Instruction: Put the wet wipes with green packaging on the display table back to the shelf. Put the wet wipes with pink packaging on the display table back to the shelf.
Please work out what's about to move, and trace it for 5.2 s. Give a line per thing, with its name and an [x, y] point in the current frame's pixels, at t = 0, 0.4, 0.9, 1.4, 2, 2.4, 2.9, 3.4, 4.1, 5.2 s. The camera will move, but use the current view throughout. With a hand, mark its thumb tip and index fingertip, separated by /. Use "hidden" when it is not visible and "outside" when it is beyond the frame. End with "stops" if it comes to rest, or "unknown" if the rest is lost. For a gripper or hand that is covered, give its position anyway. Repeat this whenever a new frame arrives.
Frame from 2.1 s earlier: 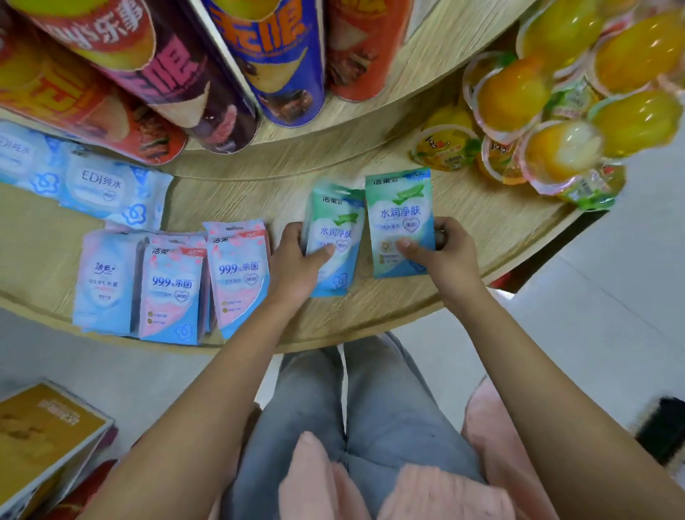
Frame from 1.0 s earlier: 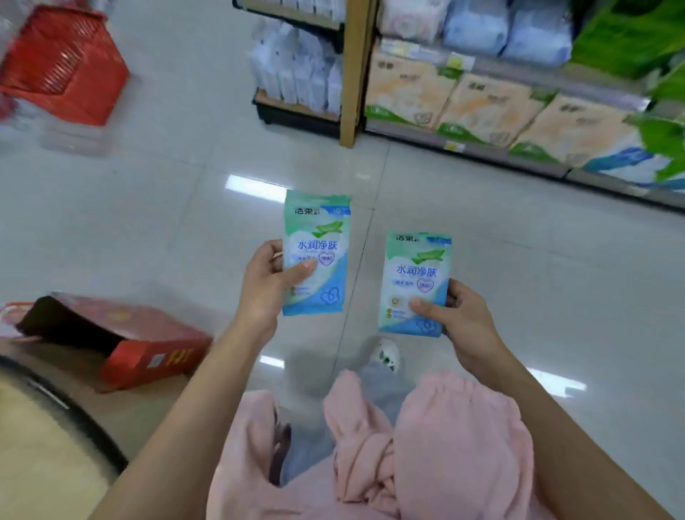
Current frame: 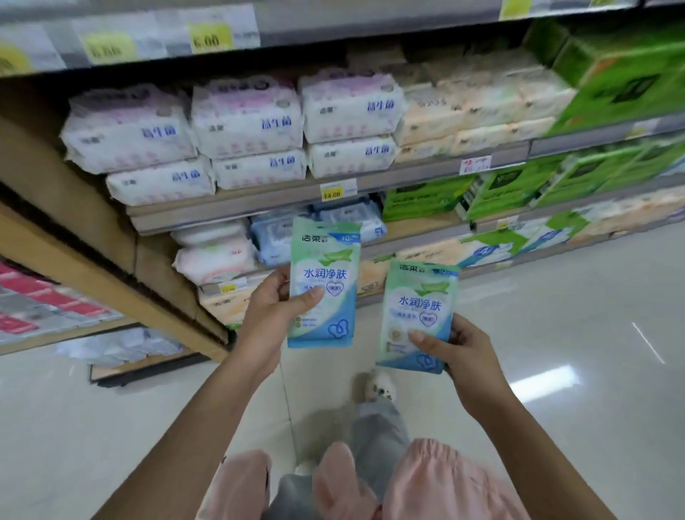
green wet wipes pack: [324, 283] [357, 87] outside outside outside hidden hidden hidden hidden hidden
green wet wipes pack: [418, 316] [473, 40] outside outside outside outside outside outside hidden hidden
left hand: [320, 291]/[314, 273] [359, 99]/[344, 78] outside outside outside outside outside [358, 61]/[355, 43] outside unknown
right hand: [413, 340]/[415, 320] [478, 87]/[455, 82] outside outside outside outside outside [379, 82]/[375, 81] outside unknown

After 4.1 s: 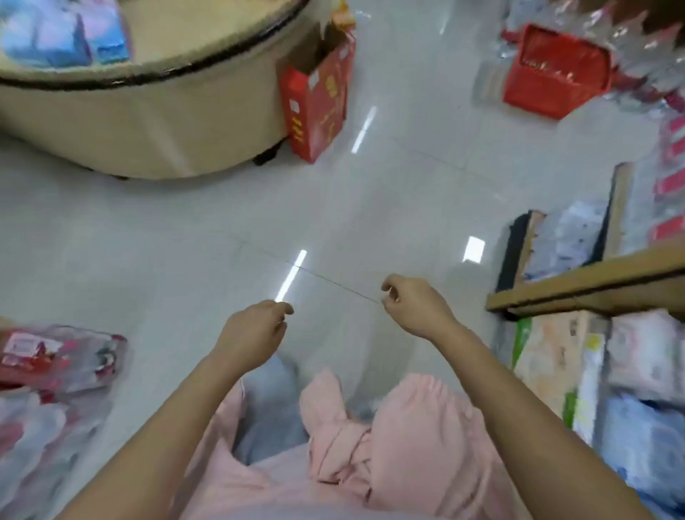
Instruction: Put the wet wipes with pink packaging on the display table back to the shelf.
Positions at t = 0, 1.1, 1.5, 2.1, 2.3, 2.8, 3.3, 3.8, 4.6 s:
pink and blue wet wipes pack: [105, 29] [105, 29] [105, 29] [122, 21] [143, 24] [176, 22] [182, 22] [177, 6] [191, 34]
pink and blue wet wipes pack: hidden hidden hidden [95, 14] [116, 20] [144, 33] [152, 28] [147, 20] outside
left hand: [275, 314]/[284, 303] [82, 70]/[92, 68] [80, 19]/[83, 12] [102, 17]/[99, 21] [108, 23]/[111, 34] [153, 36]/[135, 43] [152, 37]/[136, 30] [145, 22]/[140, 22] outside
right hand: [377, 287]/[373, 279] [159, 44]/[167, 47] [115, 7]/[129, 7] [120, 28]/[138, 28] [139, 25]/[152, 24] [174, 23]/[180, 25] [178, 20]/[187, 24] [174, 5]/[183, 7] [180, 33]/[202, 38]

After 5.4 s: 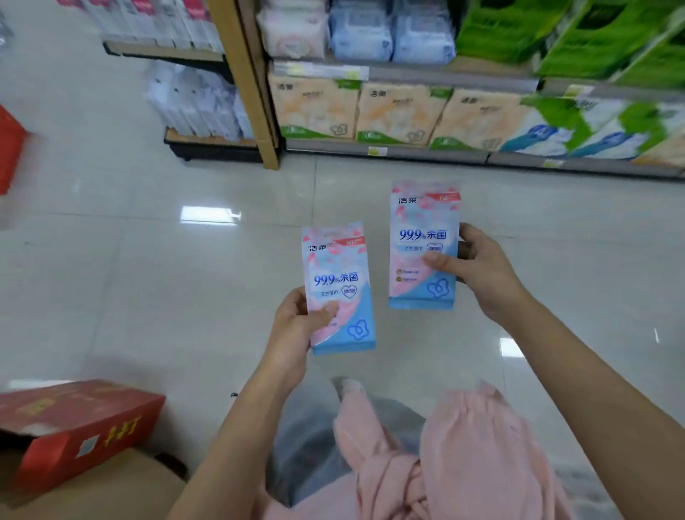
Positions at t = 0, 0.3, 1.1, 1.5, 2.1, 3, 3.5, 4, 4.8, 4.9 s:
pink and blue wet wipes pack: [424, 244] [484, 157] outside outside outside outside outside outside hidden hidden
pink and blue wet wipes pack: [338, 287] [390, 156] outside outside outside outside hidden hidden hidden hidden
left hand: [342, 305]/[334, 288] [387, 172]/[380, 164] outside outside outside outside outside outside outside [442, 55]/[438, 66]
right hand: [429, 255]/[435, 229] [483, 173]/[489, 157] outside outside outside outside outside outside outside [469, 29]/[467, 37]

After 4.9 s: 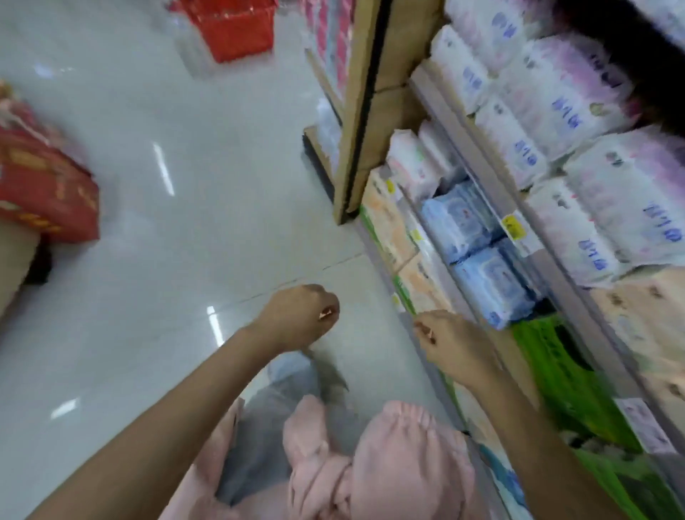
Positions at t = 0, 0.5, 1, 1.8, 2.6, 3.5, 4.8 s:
left hand: [336, 309]/[336, 312] [37, 458]/[50, 440] outside outside outside outside outside
right hand: [417, 327]/[415, 329] [73, 359]/[81, 348] outside outside outside outside outside

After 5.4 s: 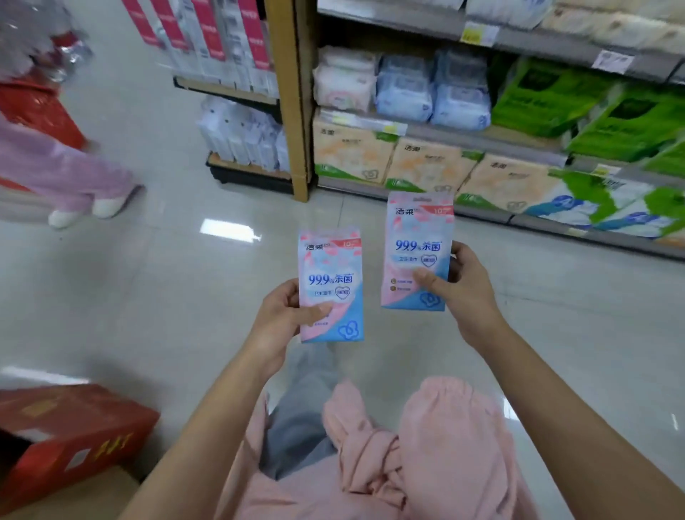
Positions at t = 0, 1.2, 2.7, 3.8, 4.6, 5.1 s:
pink and blue wet wipes pack: [417, 251] outside outside outside outside hidden
pink and blue wet wipes pack: [331, 286] outside outside hidden hidden hidden
left hand: [328, 316]/[325, 292] outside outside outside outside [576, 15]/[550, 33]
right hand: [416, 273]/[431, 250] outside outside outside outside [577, 37]/[567, 41]

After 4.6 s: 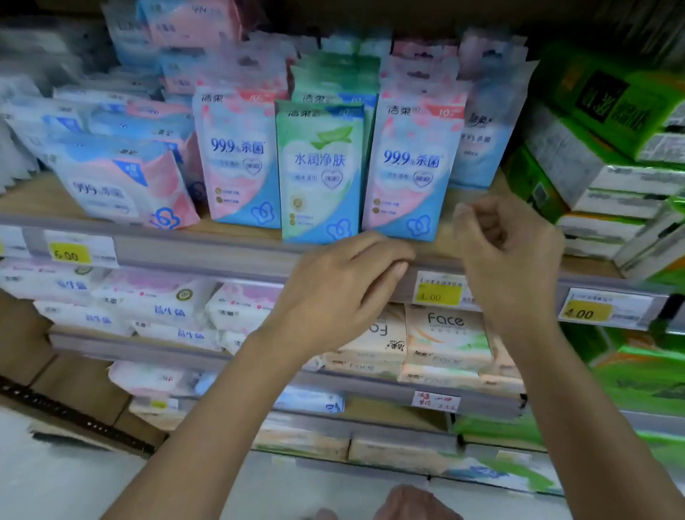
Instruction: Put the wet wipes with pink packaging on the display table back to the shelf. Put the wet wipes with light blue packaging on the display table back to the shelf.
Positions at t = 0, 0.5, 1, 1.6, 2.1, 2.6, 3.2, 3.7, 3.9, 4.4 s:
left hand: [396, 258]/[406, 252] outside outside unknown
right hand: [465, 203]/[459, 213] [297, 509]/[309, 476] outside outside unknown

